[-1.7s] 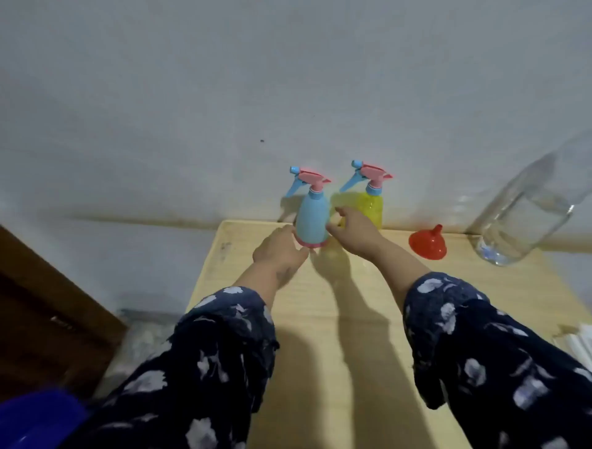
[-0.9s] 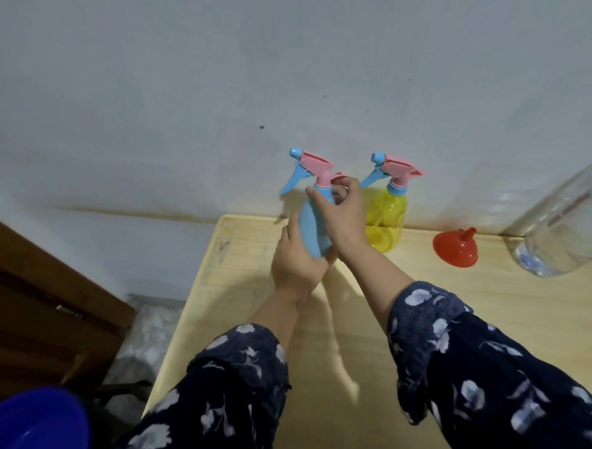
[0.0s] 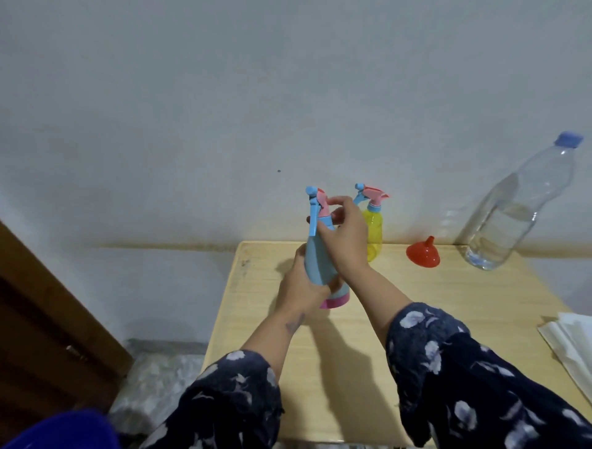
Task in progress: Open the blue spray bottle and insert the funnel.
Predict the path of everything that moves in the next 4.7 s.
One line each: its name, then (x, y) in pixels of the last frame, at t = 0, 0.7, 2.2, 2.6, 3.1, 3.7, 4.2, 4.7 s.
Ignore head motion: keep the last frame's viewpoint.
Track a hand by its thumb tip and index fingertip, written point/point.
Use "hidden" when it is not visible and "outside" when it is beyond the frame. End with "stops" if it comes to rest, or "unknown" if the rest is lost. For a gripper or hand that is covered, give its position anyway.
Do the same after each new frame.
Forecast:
blue spray bottle body: (322, 262) (325, 249) (330, 314) (345, 313) (350, 299) (372, 262) (377, 253) (369, 264)
pink and blue spray nozzle: (318, 201) (327, 183) (395, 289) (404, 329) (408, 336) stops
red funnel: (424, 253) (424, 253) (424, 253) (424, 253) (424, 253) (422, 252) (416, 252) (412, 264)
left hand: (345, 279)/(316, 249) (350, 268)/(317, 232) (349, 338)/(320, 291) (365, 337)/(336, 288) (371, 319)/(339, 274) (394, 279)/(355, 246) (396, 269)/(360, 238) (387, 281)/(354, 246)
right hand: (313, 211)/(323, 203) (315, 205)/(324, 195) (396, 304)/(401, 287) (414, 341)/(415, 324) (422, 327)/(425, 309) (421, 264)/(434, 235) (413, 259)/(428, 237) (419, 259)/(424, 236)

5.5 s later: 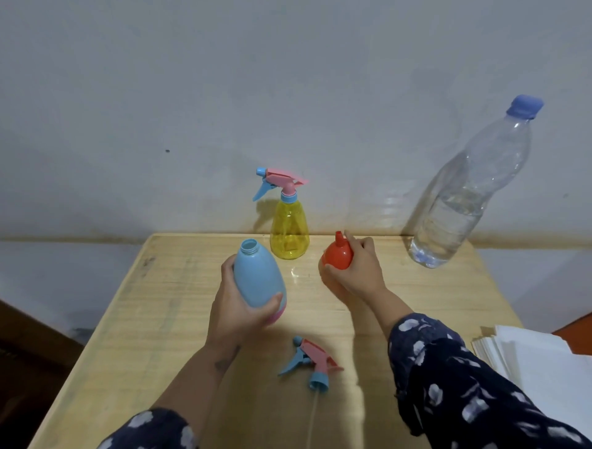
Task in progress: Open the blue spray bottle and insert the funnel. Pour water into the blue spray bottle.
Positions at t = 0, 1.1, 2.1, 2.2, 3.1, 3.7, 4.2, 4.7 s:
blue spray bottle body: (259, 278) (238, 273) (252, 299) (253, 309) (253, 335) stops
red funnel: (338, 254) (285, 245) (258, 246) (249, 256) (242, 296) stops
left hand: (287, 299)/(245, 255) (244, 302)/(225, 251) (264, 325)/(239, 274) (271, 331)/(239, 280) (259, 383)/(237, 300) (295, 223)/(316, 209) (473, 240)/(440, 197) (475, 233)/(443, 188)
right hand: (324, 266)/(346, 230) (277, 270)/(276, 229) (229, 275)/(244, 212) (213, 290)/(240, 222) (237, 350)/(268, 264) (400, 259)/(400, 232) (497, 209)/(533, 165) (470, 182)/(527, 135)

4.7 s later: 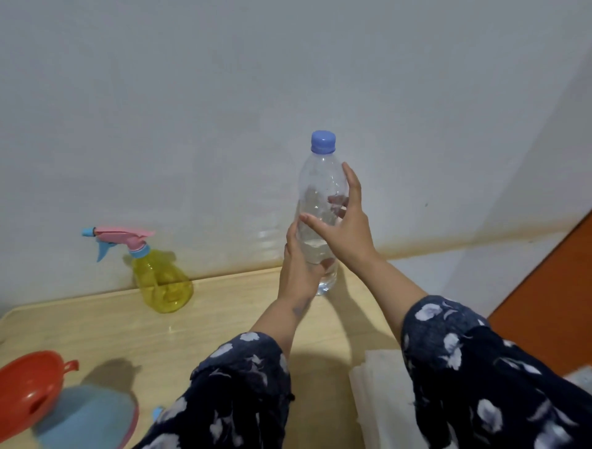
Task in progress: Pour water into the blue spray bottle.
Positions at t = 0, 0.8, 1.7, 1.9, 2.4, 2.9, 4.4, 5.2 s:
clear plastic water bottle: (321, 215) (284, 362) outside outside outside outside (265, 445) outside
blue bottle cap: (323, 142) (272, 264) (206, 435) (209, 398) (197, 442) (204, 429) outside outside
left hand: (334, 260)/(298, 218) (310, 425)/(253, 348) outside/(192, 380) outside/(187, 380) outside/(178, 402) outside/(175, 401) outside/(169, 374) (83, 429)/(43, 393)
right hand: (299, 215)/(343, 164) (231, 389)/(314, 291) (176, 355)/(247, 385) (188, 354)/(252, 340) (217, 407)/(194, 385) (235, 402)/(173, 374) outside/(319, 367) outside/(92, 361)

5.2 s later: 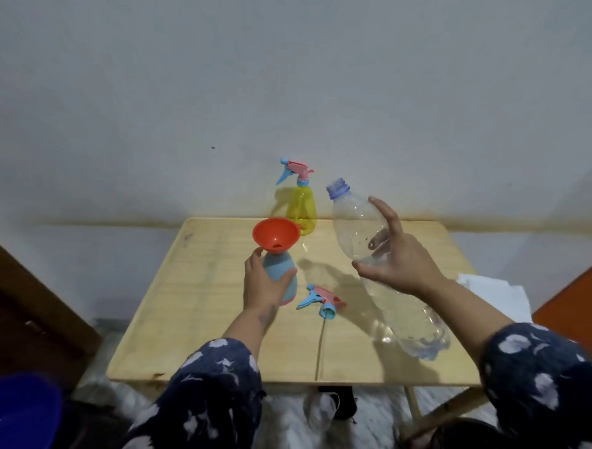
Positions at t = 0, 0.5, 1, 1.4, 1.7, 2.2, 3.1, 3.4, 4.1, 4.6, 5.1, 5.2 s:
clear plastic water bottle: (387, 270) (386, 301) (383, 304) (389, 304) (389, 304) (394, 293) (393, 288) (389, 295) (391, 252) (408, 230) (411, 235) (414, 226)
left hand: (293, 269)/(260, 250) (291, 272)/(273, 253) (286, 282)/(266, 256) (287, 282)/(266, 254) (287, 283)/(267, 255) (286, 282)/(267, 255) (287, 282)/(267, 254) (287, 282)/(267, 256) (286, 281)/(267, 258) (288, 284)/(268, 256) (296, 297)/(271, 278) (313, 291)/(297, 274)
right hand: (355, 266)/(369, 197) (344, 285)/(335, 216) (338, 296)/(323, 229) (345, 296)/(327, 230) (345, 297)/(326, 230) (347, 287)/(329, 221) (346, 284)/(327, 217) (340, 286)/(327, 218) (363, 237)/(411, 179) (384, 224)/(445, 196) (387, 245)/(452, 197) (394, 262)/(448, 211)

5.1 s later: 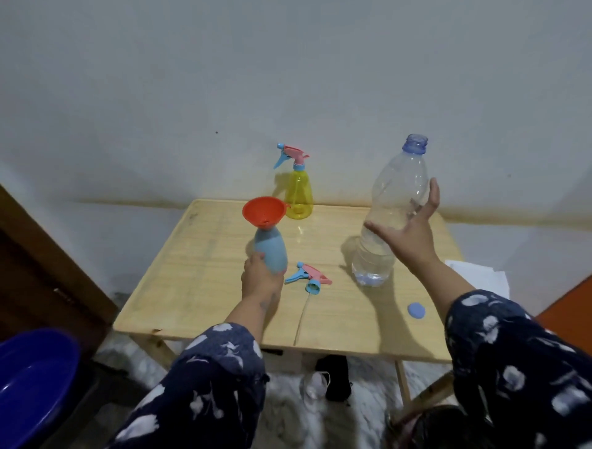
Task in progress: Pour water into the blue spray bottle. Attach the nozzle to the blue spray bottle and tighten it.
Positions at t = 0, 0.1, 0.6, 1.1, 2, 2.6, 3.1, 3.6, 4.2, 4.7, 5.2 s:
blue spray bottle body: (271, 250) (269, 250) (269, 250) (271, 252) (275, 250) (275, 252) (275, 250) (255, 256) (255, 256) (263, 235) (258, 230)
pink and blue spray nozzle: (311, 274) (311, 274) (311, 274) (311, 274) (311, 274) (311, 274) (305, 269) (307, 168) (269, 119) (247, 172) (230, 168)
red funnel: (265, 212) (265, 212) (265, 212) (265, 212) (303, 200) (308, 231) (296, 232) stops
left hand: (283, 270)/(262, 253) (298, 265)/(285, 249) (347, 269)/(342, 259) (274, 260)/(254, 249) (283, 255)/(267, 230) (283, 258)/(264, 230) (285, 260)/(265, 229) (261, 261)/(251, 232) (258, 259)/(249, 230) (264, 237)/(255, 208) (258, 230)/(254, 202)
right hand: (365, 222)/(431, 179) (372, 239)/(427, 193) (410, 314)/(405, 291) (298, 257)/(308, 225) (295, 207)/(335, 194) (317, 237)/(353, 217) (306, 280)/(325, 281) (303, 178)/(318, 176) (266, 130)/(288, 122) (245, 183)/(265, 172) (240, 190)/(247, 158)

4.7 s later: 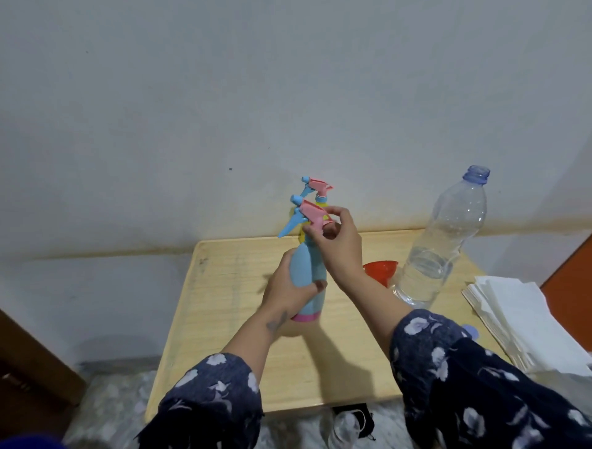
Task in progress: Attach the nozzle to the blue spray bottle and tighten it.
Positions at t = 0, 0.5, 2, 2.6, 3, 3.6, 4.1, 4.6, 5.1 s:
blue spray bottle body: (308, 276) (305, 272) (303, 269) (300, 270) (303, 268) (306, 269) (305, 274) (313, 282) (393, 371)
pink and blue spray nozzle: (312, 214) (297, 211) (311, 210) (305, 215) (307, 214) (312, 214) (307, 220) (323, 224) (375, 287)
left hand: (324, 279)/(303, 249) (320, 274)/(306, 243) (318, 275)/(302, 239) (318, 276)/(295, 243) (320, 271)/(294, 240) (323, 270)/(295, 244) (324, 277)/(294, 251) (334, 293)/(298, 262) (305, 343)/(292, 333)
right hand: (304, 225)/(322, 211) (301, 233)/(305, 198) (297, 231)/(304, 195) (301, 233)/(294, 191) (301, 229)/(291, 192) (295, 231)/(295, 201) (298, 234)/(292, 203) (304, 233)/(326, 197) (360, 279)/(357, 272)

